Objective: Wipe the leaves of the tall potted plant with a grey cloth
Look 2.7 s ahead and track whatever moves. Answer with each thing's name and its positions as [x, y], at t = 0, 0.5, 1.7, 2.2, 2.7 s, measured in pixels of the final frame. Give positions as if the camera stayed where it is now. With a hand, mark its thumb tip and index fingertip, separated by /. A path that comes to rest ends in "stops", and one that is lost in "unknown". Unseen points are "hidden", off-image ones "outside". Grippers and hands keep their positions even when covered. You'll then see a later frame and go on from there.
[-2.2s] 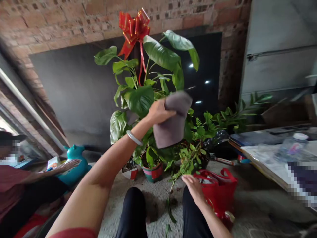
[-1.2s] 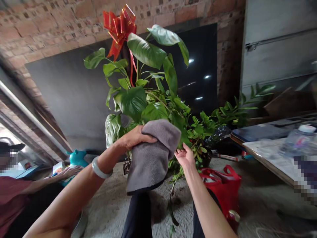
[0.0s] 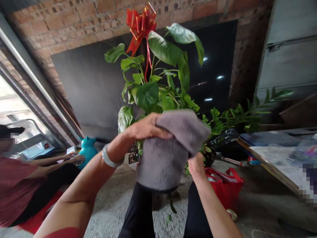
grey cloth: [170, 148] [157, 171] [153, 184] [162, 195] [153, 215]
left hand: [172, 133]/[172, 128] [165, 159]/[167, 152] [155, 177]/[154, 170] [162, 168]/[160, 177] [173, 186]/[166, 189]
right hand: [185, 147]/[187, 149] [189, 147]/[192, 149] [193, 150]/[192, 152] [172, 179]/[174, 160] [161, 208]/[156, 184]

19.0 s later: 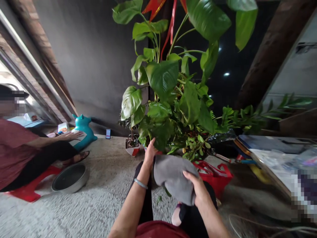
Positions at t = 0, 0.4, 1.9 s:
grey cloth: [175, 178] [181, 138] [222, 158]
left hand: [152, 140]/[156, 137] [154, 140]/[157, 138] [192, 123]/[195, 123]
right hand: [184, 167]/[184, 167] [188, 146]/[190, 142] [235, 152]/[233, 151]

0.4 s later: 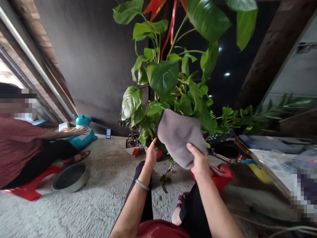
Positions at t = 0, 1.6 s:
grey cloth: [181, 138] [221, 158]
left hand: [154, 140]/[157, 138] [192, 123]/[195, 123]
right hand: [187, 146]/[190, 142] [235, 152]/[233, 151]

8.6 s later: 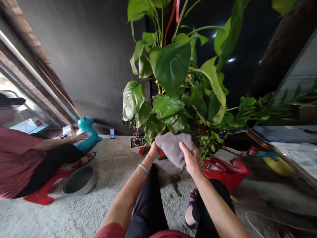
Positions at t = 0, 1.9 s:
grey cloth: [173, 147] [161, 150]
right hand: [180, 143]/[180, 141] [165, 142]/[167, 143]

